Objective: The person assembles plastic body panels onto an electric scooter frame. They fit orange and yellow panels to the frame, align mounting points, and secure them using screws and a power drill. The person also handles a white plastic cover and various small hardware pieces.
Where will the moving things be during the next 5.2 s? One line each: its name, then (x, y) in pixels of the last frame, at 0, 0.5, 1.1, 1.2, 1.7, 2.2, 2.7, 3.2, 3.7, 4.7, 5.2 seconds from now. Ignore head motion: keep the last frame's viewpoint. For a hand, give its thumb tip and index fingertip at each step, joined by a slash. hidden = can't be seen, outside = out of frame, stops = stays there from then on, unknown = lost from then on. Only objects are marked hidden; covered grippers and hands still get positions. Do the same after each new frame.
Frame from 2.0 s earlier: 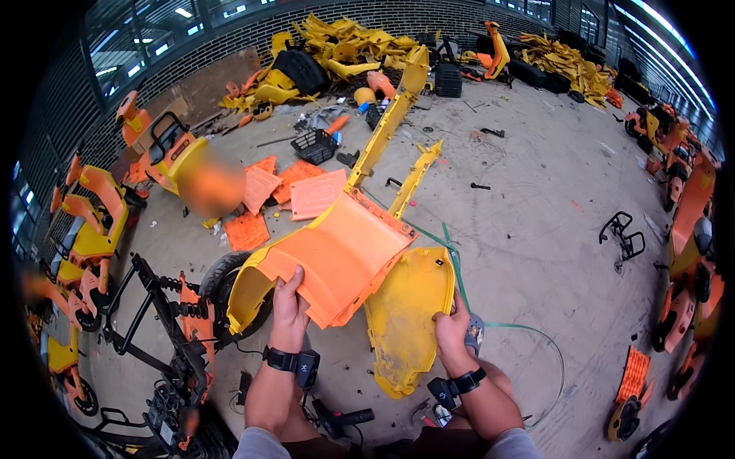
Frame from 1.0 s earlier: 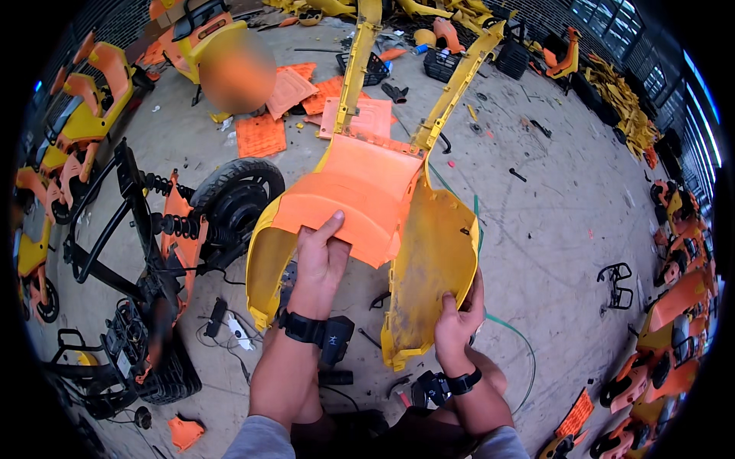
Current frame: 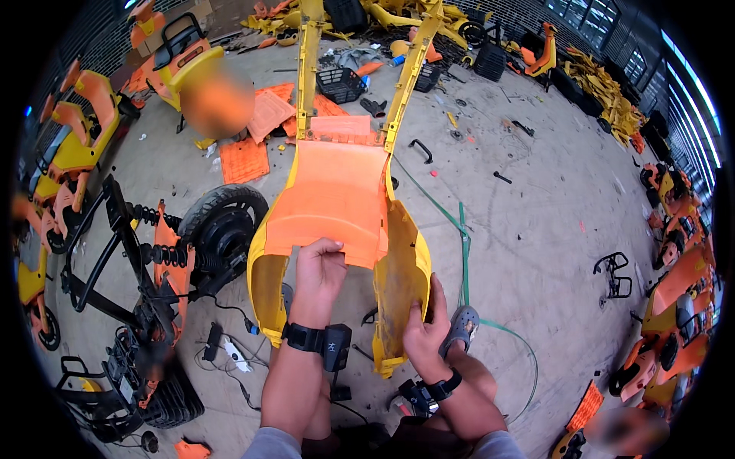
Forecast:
yellow and orange scooter body panel: (335, 201) (342, 195) (348, 219) (351, 219) (351, 224) (370, 237) (387, 249) (380, 259) (411, 309) (378, 269) (394, 283)
left hand: (338, 244)/(333, 219) (344, 246)/(341, 224) (364, 265)/(361, 244) (368, 266)/(365, 246) (364, 267)/(362, 250) (374, 267)/(371, 252) (398, 261)/(400, 251) (394, 265)/(400, 259) (412, 265)/(427, 252) (386, 210)/(397, 203) (400, 224)/(410, 209)
right hand: (417, 303)/(433, 277) (416, 296)/(429, 261) (415, 316)/(430, 282) (416, 317)/(432, 284) (417, 326)/(427, 294) (416, 309)/(432, 268) (429, 311)/(438, 275) (427, 297)/(432, 272) (427, 285)/(427, 263) (444, 356)/(457, 302) (472, 343)/(478, 299)

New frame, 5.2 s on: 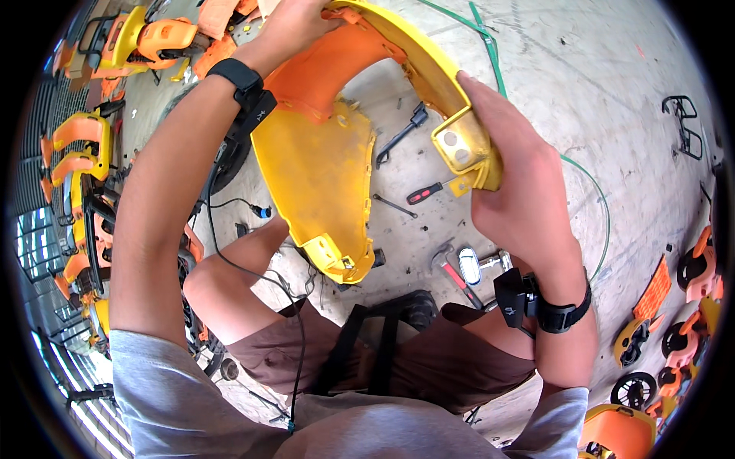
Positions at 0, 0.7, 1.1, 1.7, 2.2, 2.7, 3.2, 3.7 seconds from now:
yellow and orange scooter body panel: (327, 98) (327, 95) (330, 93) (325, 91) (366, 45) (379, 55) (380, 87) (382, 145)
left hand: (337, 23)/(344, 0) (320, 15)/(334, 4) (326, 15)/outside (315, 19)/(321, 1) (140, 157)/(164, 143) (137, 346)/(142, 347) (281, 325)/(284, 325) (290, 329)/(293, 328)
right hand: (487, 177)/(466, 81) (507, 164)/(478, 79) (505, 155)/(489, 77) (514, 140)/(492, 69) (531, 121)/(523, 71) (543, 136)/(538, 78) (559, 138)/(554, 73) (577, 105)/(574, 69)

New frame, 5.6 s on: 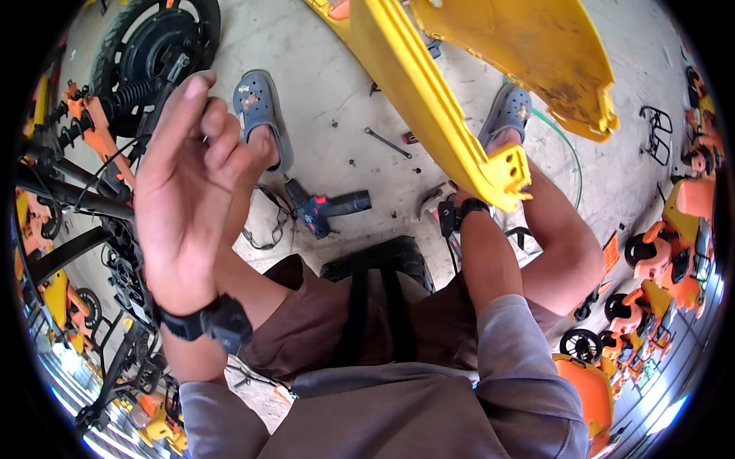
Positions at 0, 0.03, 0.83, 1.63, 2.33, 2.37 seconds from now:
small dark metal bit: hidden hidden (246, 101) (356, 79) (460, 111) (461, 111)
left hand: (200, 89)/(223, 72) (192, 94)/(215, 74) (230, 87)/(253, 87) (370, 45)/(389, 45) (490, 125)/(500, 92) (493, 124)/(504, 89)
right hand: (463, 158)/(465, 156) (464, 156)/(465, 154) (461, 154)/(460, 153) (525, 151)/(528, 158) (477, 79)/(440, 67) (479, 79)/(445, 64)

